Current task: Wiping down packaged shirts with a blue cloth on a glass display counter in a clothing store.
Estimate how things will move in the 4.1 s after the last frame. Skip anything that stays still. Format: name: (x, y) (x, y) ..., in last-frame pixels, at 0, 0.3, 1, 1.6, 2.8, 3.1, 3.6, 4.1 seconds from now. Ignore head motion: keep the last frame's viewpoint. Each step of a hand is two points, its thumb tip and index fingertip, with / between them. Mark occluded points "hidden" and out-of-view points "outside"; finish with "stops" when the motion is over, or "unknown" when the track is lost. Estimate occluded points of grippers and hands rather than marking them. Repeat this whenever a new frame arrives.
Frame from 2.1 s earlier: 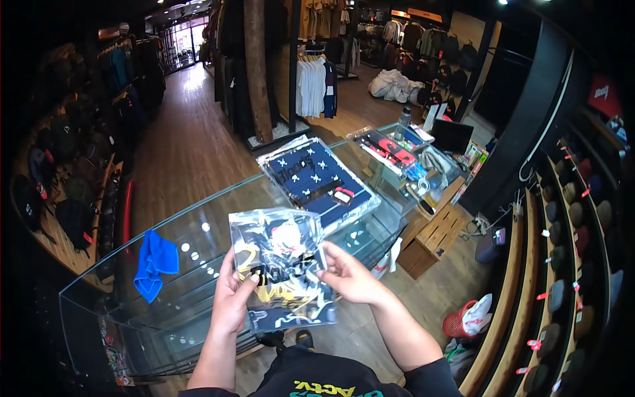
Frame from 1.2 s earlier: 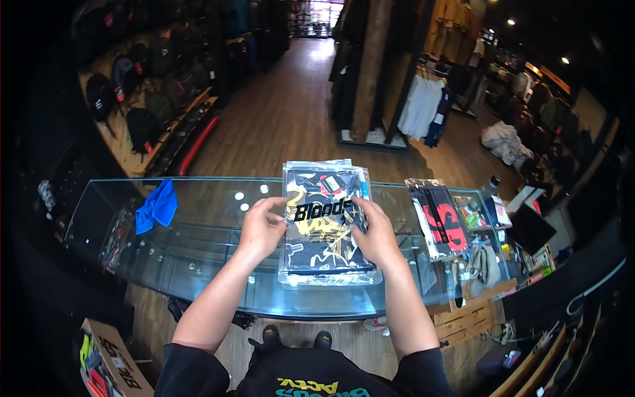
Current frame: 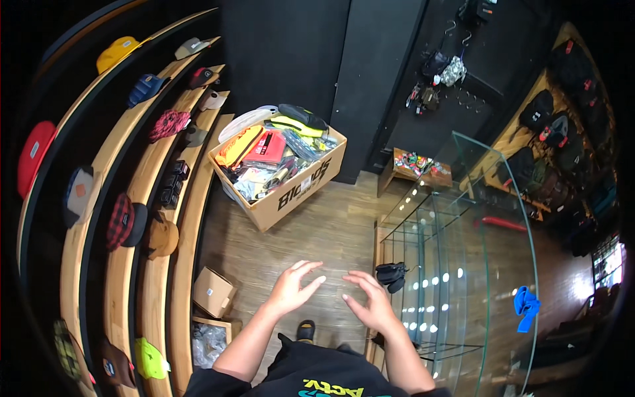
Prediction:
packaged dark green shirt with white bird print: hidden hidden (312, 138) (313, 143) (348, 90) (397, 124) (515, 200) (514, 226)
left hand: (324, 279)/(321, 264) (304, 237)/(301, 224) (296, 170)/(296, 170) (295, 147)/(289, 146) (337, 97)/(336, 95) (371, 99)/(370, 99) (478, 154)/(478, 147) (488, 219)/(499, 216)
right hand: (345, 297)/(346, 277) (323, 248)/(328, 226) (320, 181)/(318, 184) (315, 170)/(320, 179) (341, 153)/(339, 152) (400, 161)/(402, 157) (502, 245)/(522, 254) (513, 305)/(528, 304)

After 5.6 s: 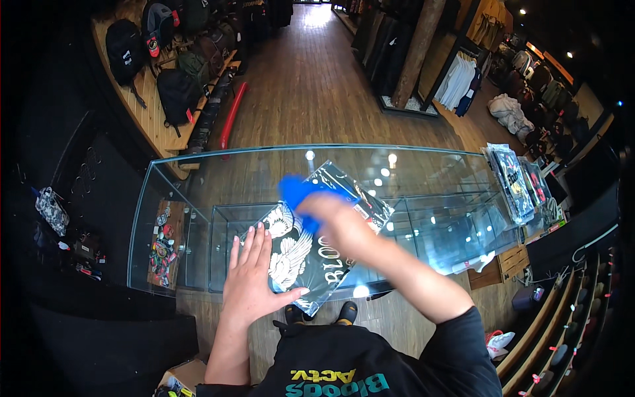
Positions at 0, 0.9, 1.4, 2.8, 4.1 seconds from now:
blue cloth: (303, 197) (331, 244) (362, 222) (295, 241) (354, 266)
left hand: (302, 291)/(263, 233) (302, 294)/(263, 233) (301, 291)/(265, 232) (303, 291)/(256, 233) (306, 303)/(253, 226)
right hand: (325, 229)/(301, 209) (342, 268)/(321, 254) (362, 253)/(345, 236) (320, 247)/(284, 225) (371, 280)/(344, 284)

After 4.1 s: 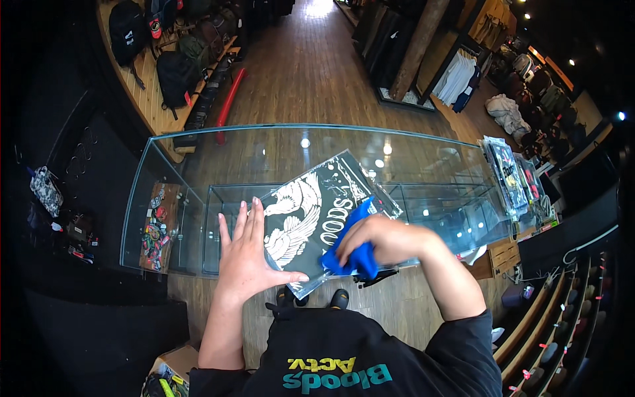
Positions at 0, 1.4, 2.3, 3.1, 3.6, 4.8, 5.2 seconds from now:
packaged dark green shirt with white bird print: (322, 220) (318, 217) (325, 224) (350, 200) (341, 236) (363, 229) (350, 238)
blue cloth: (353, 243) (337, 221) (406, 208) (417, 197) (405, 131) (326, 226) (398, 183)
left hand: (303, 281)/(253, 202) (293, 280)/(265, 211) (291, 283)/(275, 215) (295, 217)/(301, 193) (299, 228)/(258, 189) (307, 256)/(299, 230) (317, 255)/(305, 229)
right hand: (369, 259)/(343, 262) (322, 246)/(307, 223) (407, 221)/(397, 208) (404, 211)/(406, 194) (394, 150)/(394, 117) (311, 241)/(303, 209) (397, 181)/(396, 163)

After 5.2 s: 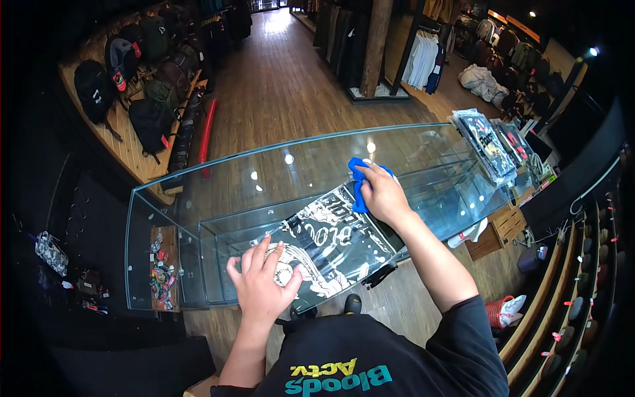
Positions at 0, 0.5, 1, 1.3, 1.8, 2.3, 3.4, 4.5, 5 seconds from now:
packaged dark green shirt with white bird print: (325, 248) (322, 245) (331, 233) (324, 235) (327, 227) (325, 224) (318, 232) (513, 238) (506, 216)
blue cloth: (362, 183) (339, 203) (294, 245) (343, 197) (329, 227) (331, 228) (393, 170) stops
left hand: (297, 271)/(280, 248) (301, 277)/(284, 249) (302, 284)/(286, 261) (304, 277)/(288, 255) (301, 276)/(286, 255) (304, 277)/(286, 257) (284, 242)/(271, 212) (491, 299)/(503, 262) (482, 220)/(471, 194)
right hand: (363, 181)/(358, 163) (334, 209)/(331, 184) (296, 264)/(285, 234) (343, 205)/(339, 184) (327, 254)/(313, 229) (330, 253)/(316, 227) (340, 254)/(350, 232) (493, 273)/(487, 257) (522, 216)/(512, 209)

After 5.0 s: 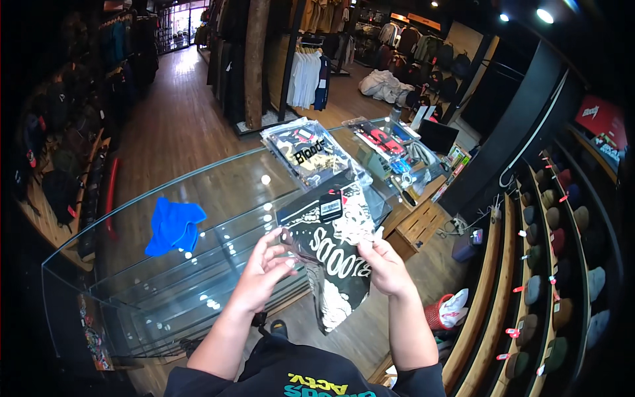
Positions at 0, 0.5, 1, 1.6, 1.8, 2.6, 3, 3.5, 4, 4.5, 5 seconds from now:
packaged dark green shirt with white bird print: (330, 250) (332, 187) (311, 169) (319, 163) (319, 163) hidden hidden hidden hidden hidden hidden
left hand: (292, 262)/(280, 230) (290, 184)/(281, 157) (281, 178)/(268, 157) (264, 274)/(246, 261) (234, 362)/(214, 362) outside outside unknown
right hand: (361, 244)/(344, 237) (361, 164)/(352, 151) (329, 158)/(327, 137) (284, 247)/(266, 227) (258, 341)/(230, 333) outside outside outside outside unknown

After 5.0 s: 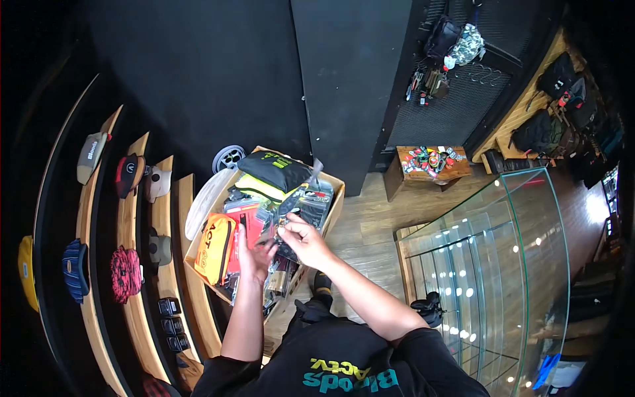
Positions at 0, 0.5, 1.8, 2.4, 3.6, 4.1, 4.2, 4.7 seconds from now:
packaged black shirt with gold line print: (288, 213) (403, 257) (550, 311) (547, 311) stops
blue cloth: (545, 370) (545, 370) (551, 357) (548, 317) (538, 322) (546, 314) (550, 328) (555, 314)
left hand: (241, 225)/(258, 227) (380, 260)/(385, 214) (525, 313)/(537, 293) (519, 315)/(538, 278) (510, 326)/(538, 284) stops
right hand: (278, 231)/(279, 237) (439, 266)/(421, 247) (548, 359)/(554, 353) (541, 315)/(552, 305) (528, 325)/(542, 312) (535, 318)/(545, 304) (548, 320)/(555, 313) (553, 307)/(560, 301)

